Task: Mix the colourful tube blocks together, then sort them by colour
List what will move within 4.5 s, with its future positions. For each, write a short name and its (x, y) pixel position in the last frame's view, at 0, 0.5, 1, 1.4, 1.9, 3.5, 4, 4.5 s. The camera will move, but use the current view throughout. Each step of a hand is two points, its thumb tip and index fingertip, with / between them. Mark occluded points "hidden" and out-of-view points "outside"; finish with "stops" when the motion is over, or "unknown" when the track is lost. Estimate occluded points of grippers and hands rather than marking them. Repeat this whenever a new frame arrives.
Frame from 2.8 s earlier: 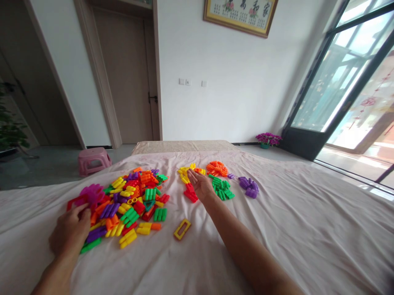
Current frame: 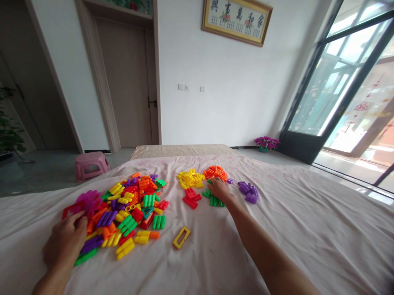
right hand: (210, 184)/(210, 182) (211, 186)/(210, 186) (206, 184)/(205, 182) (173, 205)/(165, 196) (168, 207)/(167, 201) (152, 222)/(146, 203) (153, 213)/(147, 200) (155, 210)/(149, 203)

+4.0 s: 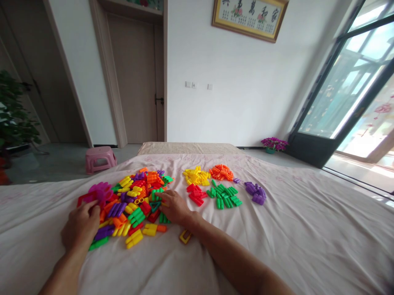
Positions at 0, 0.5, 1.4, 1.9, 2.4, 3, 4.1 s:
green triple tube block: (157, 195) (158, 196) (179, 185) (206, 187) hidden hidden hidden
right hand: (161, 207)/(155, 195) (162, 205)/(157, 197) (184, 186)/(182, 180) (209, 184)/(203, 182) (212, 182)/(207, 181) (188, 196)/(182, 197) (166, 225)/(162, 208)

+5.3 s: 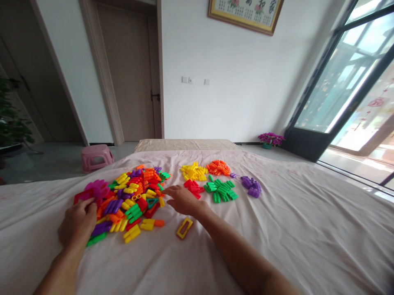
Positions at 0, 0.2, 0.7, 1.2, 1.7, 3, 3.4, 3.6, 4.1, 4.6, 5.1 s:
purple tube block: hidden hidden (174, 182) (194, 173) (166, 191) (152, 200) (153, 202) (154, 202) (155, 202) (157, 204) (169, 189)
small orange tube block: hidden hidden (181, 180) (201, 174) (175, 189) (182, 182) (213, 166) hidden hidden hidden hidden
left hand: (95, 201)/(93, 199) (95, 200)/(93, 199) (95, 201)/(92, 199) (95, 200)/(90, 199) (117, 196)/(120, 189) (149, 203)/(152, 204) (151, 206)/(153, 202) (151, 206)/(153, 201) (152, 206)/(155, 202) (155, 208)/(157, 205) (144, 201)/(148, 203)
right hand: (168, 202)/(159, 193) (162, 206)/(154, 198) (184, 180)/(181, 177) (202, 173)/(200, 172) (176, 187)/(174, 186) (184, 182)/(182, 180) (210, 170)/(211, 162) (204, 171)/(204, 164) (164, 203)/(161, 198) (161, 208)/(158, 202) (174, 189)/(170, 187)

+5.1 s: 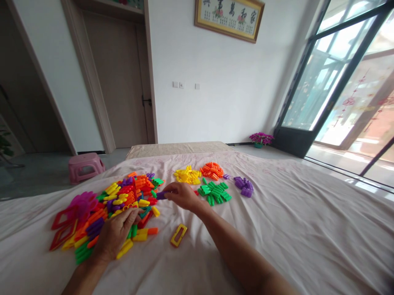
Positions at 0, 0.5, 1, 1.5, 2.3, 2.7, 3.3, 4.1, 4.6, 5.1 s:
purple tube block: (161, 196) (206, 167) hidden hidden hidden hidden hidden hidden hidden hidden
yellow single tube block: (155, 211) (155, 211) (155, 211) (155, 211) (158, 209) (183, 178) hidden hidden hidden hidden
yellow double tube block: (140, 235) (140, 235) (140, 235) (140, 235) (140, 235) (140, 235) (140, 235) (146, 230) (148, 220) (146, 223)
orange single tube block: (153, 232) (153, 232) (153, 232) (153, 232) (153, 232) (153, 232) (153, 232) (156, 222) (157, 217) (157, 213)
left hand: (135, 211)/(140, 212) (90, 207)/(94, 207) unknown
right hand: (167, 195)/(163, 194) (208, 167)/(208, 168) (230, 172)/(231, 171) unknown

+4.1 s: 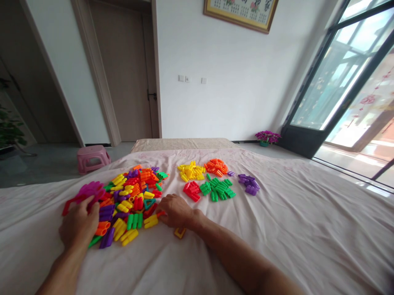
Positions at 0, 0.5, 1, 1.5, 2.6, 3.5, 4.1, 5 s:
yellow double tube block: (151, 221) (153, 212) (151, 215) (154, 204) (153, 205) (153, 220) (153, 220) (157, 213)
orange single tube block: (161, 215) (161, 210) (162, 206) (162, 202) (161, 202) hidden hidden hidden
left hand: (97, 200)/(92, 197) (97, 200)/(92, 197) (99, 198)/(99, 196) (119, 200)/(124, 193) (150, 209)/(152, 202) (147, 208)/(150, 207) (100, 197)/(101, 192) (93, 202)/(89, 200)
right hand: (160, 219)/(158, 215) (162, 211)/(162, 212) (160, 210)/(160, 212) (163, 199)/(162, 204) (161, 200)/(158, 204) unknown

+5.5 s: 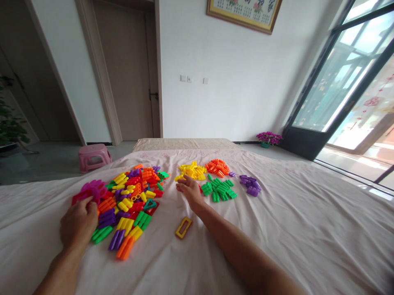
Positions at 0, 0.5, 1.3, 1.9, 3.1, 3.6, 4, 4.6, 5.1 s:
teal triangle frame: (150, 204) (150, 204) (150, 204) (157, 205) (158, 234) stops
red rectangular frame: (151, 209) (151, 209) (151, 209) (151, 209) (160, 210) stops
orange single tube block: hidden hidden hidden hidden hidden hidden (162, 199) (161, 200) (175, 180)
right hand: (178, 185)/(179, 179) (165, 204)/(159, 200) (157, 219)/(150, 205) (159, 207)/(159, 205) (159, 209)/(159, 207) (167, 195)/(163, 195) (167, 199)/(163, 196) (167, 201)/(161, 198) (178, 183)/(177, 181)

